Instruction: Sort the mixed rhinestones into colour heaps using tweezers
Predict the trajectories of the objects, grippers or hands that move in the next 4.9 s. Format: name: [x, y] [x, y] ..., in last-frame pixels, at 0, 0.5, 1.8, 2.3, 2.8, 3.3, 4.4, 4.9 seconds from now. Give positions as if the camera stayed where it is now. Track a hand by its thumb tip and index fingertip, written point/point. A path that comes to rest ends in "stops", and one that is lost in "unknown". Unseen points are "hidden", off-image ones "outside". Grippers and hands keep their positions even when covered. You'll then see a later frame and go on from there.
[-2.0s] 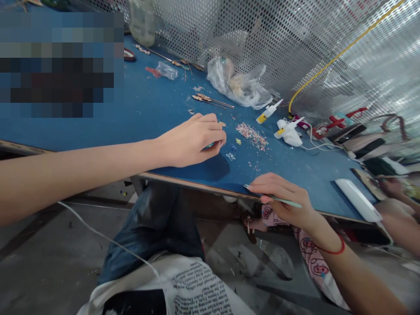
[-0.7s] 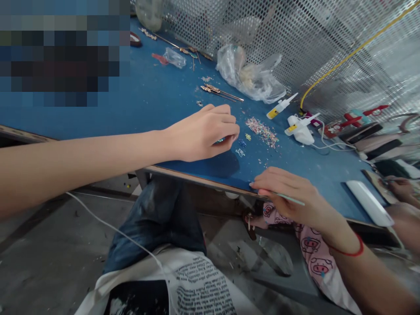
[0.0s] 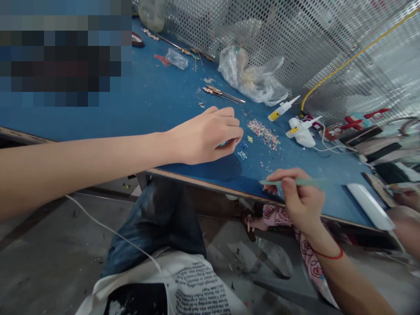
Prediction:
mint green tweezers: [292, 182] [278, 171] [279, 171] [277, 169] [279, 169] [281, 171] [284, 172] [281, 178]
right hand: [281, 177]/[267, 181] [270, 163]/[266, 176] [271, 163]/[265, 175] [266, 163]/[263, 175] [272, 163]/[265, 174] [272, 165]/[264, 176] [272, 166]/[264, 178] [263, 173]/[262, 188]

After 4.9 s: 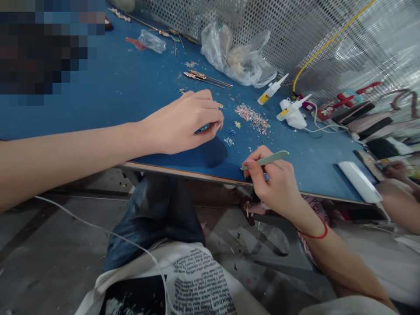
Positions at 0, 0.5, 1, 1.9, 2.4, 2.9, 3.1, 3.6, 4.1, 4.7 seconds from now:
mint green tweezers: [264, 161] [266, 152] [269, 155] [262, 150] [262, 150] [260, 149] [261, 148] [263, 151] [267, 155] [267, 156]
right hand: [246, 158]/[247, 173] [251, 149]/[244, 167] [256, 151]/[245, 166] [255, 144]/[245, 164] [247, 148]/[243, 167] [250, 143]/[245, 164] [250, 145]/[243, 165] [252, 146]/[247, 161] [253, 148]/[250, 162] [252, 150]/[251, 162]

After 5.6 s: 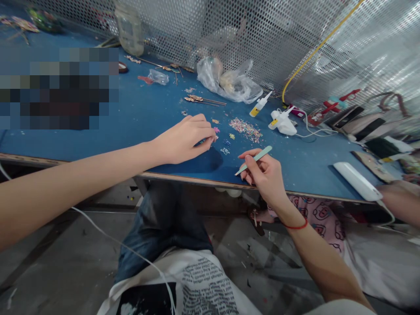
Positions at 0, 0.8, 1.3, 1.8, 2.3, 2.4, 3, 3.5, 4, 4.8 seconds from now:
mint green tweezers: [254, 160] [253, 160] [254, 159] [250, 168] [261, 179] [275, 170] [287, 207] [233, 210] [253, 215] [309, 192]
right hand: [243, 154]/[240, 159] [244, 154]/[240, 159] [245, 153]/[240, 159] [244, 164]/[235, 168] [252, 177]/[239, 182] [266, 170]/[249, 176] [285, 210]/[281, 202] [233, 213]/[229, 216] [252, 214]/[243, 214] [305, 178]/[297, 191]

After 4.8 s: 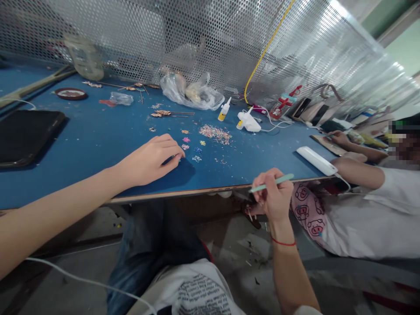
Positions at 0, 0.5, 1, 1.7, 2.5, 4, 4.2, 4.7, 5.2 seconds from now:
mint green tweezers: [271, 183] [249, 168] [244, 167] [242, 167] [214, 141] [219, 148] [208, 143] [203, 143] [203, 143]
left hand: [181, 156]/[183, 160] [182, 156]/[185, 161] [181, 157]/[184, 161] [181, 157]/[183, 161] [168, 139]/[172, 145] [169, 144]/[174, 146] stops
right hand: [265, 172]/[263, 184] [239, 172]/[240, 178] [235, 170]/[238, 179] [230, 171]/[234, 180] [201, 145]/[206, 154] [207, 150]/[209, 156] [196, 145]/[201, 154] stops

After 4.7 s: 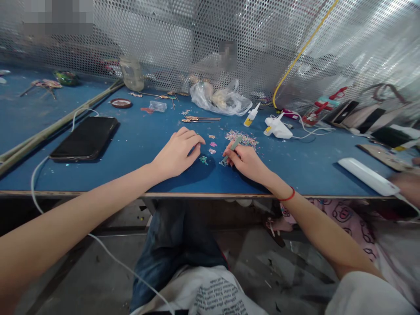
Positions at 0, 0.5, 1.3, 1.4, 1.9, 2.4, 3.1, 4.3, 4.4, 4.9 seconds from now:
mint green tweezers: [232, 148] [233, 147] [230, 149] [233, 148] [194, 117] [188, 115] [230, 141] [295, 198] [290, 193] [279, 171]
left hand: [199, 145]/[204, 147] [199, 146]/[204, 148] [199, 147]/[204, 149] [198, 146]/[204, 148] [168, 130]/[173, 119] [167, 119]/[166, 120] [167, 130]/[172, 126] [176, 131]/[183, 129] stops
right hand: [223, 149]/[226, 157] [225, 147]/[227, 157] [220, 151]/[225, 159] [223, 149]/[226, 158] [186, 113]/[192, 124] [178, 116]/[183, 127] [221, 154]/[213, 155] [283, 193]/[274, 190] [279, 190]/[270, 187] [271, 172]/[264, 179]

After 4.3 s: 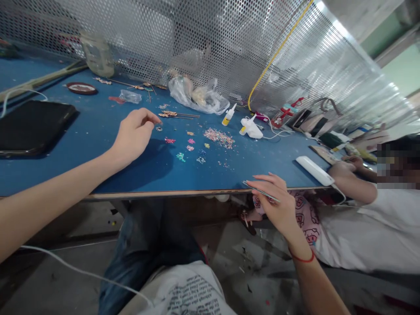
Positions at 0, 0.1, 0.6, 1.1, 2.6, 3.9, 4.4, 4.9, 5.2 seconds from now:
mint green tweezers: [262, 192] [258, 187] [250, 168] [242, 162] [240, 159] [270, 166] [266, 174] [251, 167] [250, 168]
left hand: [150, 125]/[158, 125] [150, 126]/[159, 125] [150, 127]/[160, 126] [153, 127]/[161, 127] [153, 127]/[160, 127] [155, 129]/[164, 130] stops
right hand: [253, 188]/[245, 185] [250, 185]/[242, 182] [243, 169]/[238, 176] [235, 164]/[235, 175] [237, 157]/[235, 170] [265, 167]/[255, 172] [259, 174]/[254, 179] [246, 170]/[247, 181] [247, 172]/[249, 183]

